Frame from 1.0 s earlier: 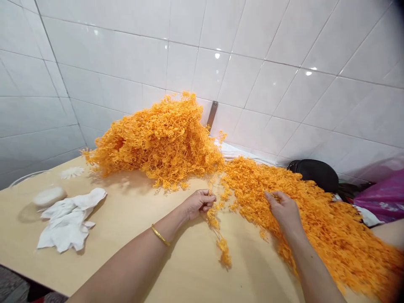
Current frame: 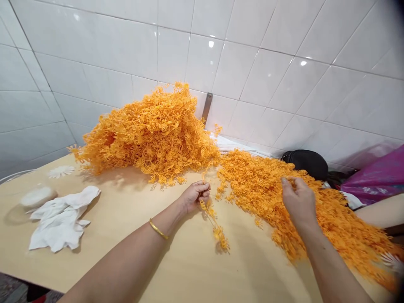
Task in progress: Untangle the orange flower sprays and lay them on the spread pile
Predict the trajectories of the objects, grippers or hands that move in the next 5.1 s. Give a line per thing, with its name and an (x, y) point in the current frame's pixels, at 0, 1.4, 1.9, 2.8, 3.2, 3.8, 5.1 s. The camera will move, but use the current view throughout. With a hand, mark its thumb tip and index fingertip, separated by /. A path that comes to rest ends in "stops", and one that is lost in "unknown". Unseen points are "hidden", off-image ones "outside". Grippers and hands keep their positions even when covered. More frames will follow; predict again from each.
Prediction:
small orange flower spray: (213, 221) (218, 216) (214, 215) (217, 200) (219, 207) (221, 219) (221, 203)
left hand: (210, 185)/(207, 189) (208, 181)/(206, 188) (197, 174)/(201, 178) (219, 186)/(221, 202) (219, 193)/(219, 198) (228, 198)/(225, 211) (225, 202)/(222, 204)
right hand: (278, 181)/(279, 183) (264, 183)/(264, 185) (214, 211)/(219, 222) (224, 200)/(222, 206) (230, 194)/(228, 195) (227, 190)/(229, 198) (225, 193)/(226, 196)

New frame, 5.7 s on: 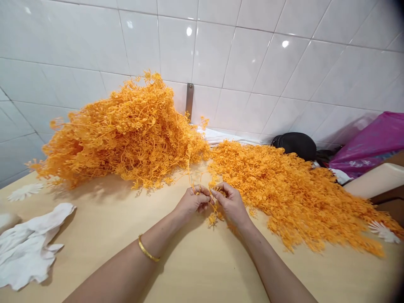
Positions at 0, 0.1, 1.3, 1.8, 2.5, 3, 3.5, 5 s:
small orange flower spray: (211, 204) (210, 207) (205, 198) (207, 201) (200, 196) (205, 200) (198, 194) (197, 192)
left hand: (212, 199)/(210, 197) (213, 200)/(211, 196) (207, 189)/(204, 190) (213, 196)/(207, 199) (204, 187)/(203, 188) (214, 197)/(210, 196) (201, 183)/(198, 185) (202, 184)/(199, 186)
right hand: (212, 192)/(213, 194) (212, 191)/(214, 195) (209, 196)/(212, 200) (212, 194)/(213, 198) (221, 194)/(223, 190) (213, 192)/(217, 196) (249, 179)/(254, 181) (209, 194)/(210, 197)

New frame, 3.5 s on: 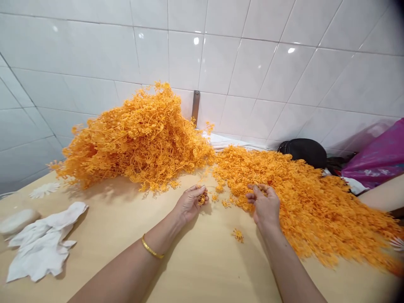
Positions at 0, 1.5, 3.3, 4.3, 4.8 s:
small orange flower spray: (202, 199) (202, 196) (203, 229) hidden hidden
left hand: (206, 188)/(203, 189) (207, 189)/(204, 190) (219, 207)/(213, 210) (215, 205)/(210, 211) unknown
right hand: (254, 186)/(260, 187) (213, 198)/(215, 202) (206, 216)/(213, 193) unknown

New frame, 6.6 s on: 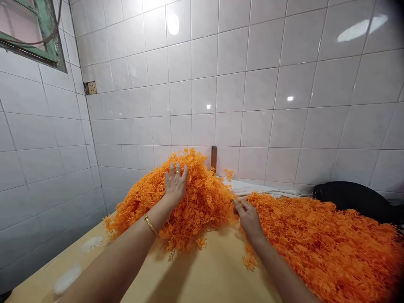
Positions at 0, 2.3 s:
large branching orange flower spray: (227, 209) (232, 258)
left hand: (179, 181)/(186, 166) (191, 190)/(189, 176)
right hand: (234, 201)/(233, 208) (251, 282)/(248, 255)

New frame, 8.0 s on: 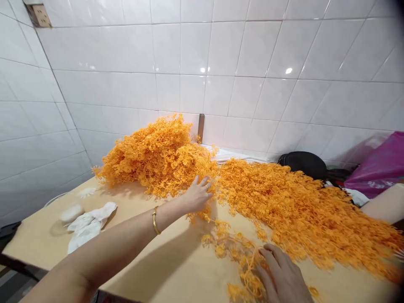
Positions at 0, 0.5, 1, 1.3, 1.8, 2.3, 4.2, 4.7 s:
large branching orange flower spray: (240, 257) (249, 249) (271, 254) (263, 227) (238, 230) (216, 210) (210, 230) (210, 230)
left hand: (206, 205)/(210, 195) (192, 190)/(192, 187) (187, 187)/(189, 185) (195, 201)/(196, 194) (197, 212)/(202, 205) (191, 199)/(194, 196) unknown
right hand: (263, 264)/(259, 253) (272, 256)/(277, 269) (303, 260)/(306, 257) (295, 212)/(294, 213) (262, 208)/(266, 204) (235, 179)/(234, 176) unknown

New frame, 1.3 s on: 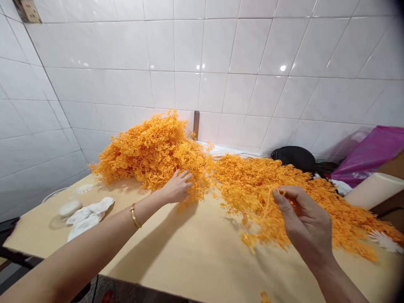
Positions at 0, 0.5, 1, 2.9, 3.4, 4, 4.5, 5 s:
large branching orange flower spray: (251, 215) (229, 219) (209, 201) (205, 222) stops
left hand: (190, 194)/(191, 188) (192, 205)/(197, 198) (186, 193)/(190, 191) unknown
right hand: (276, 197)/(276, 198) (249, 196)/(253, 193) (224, 170)/(223, 167) unknown

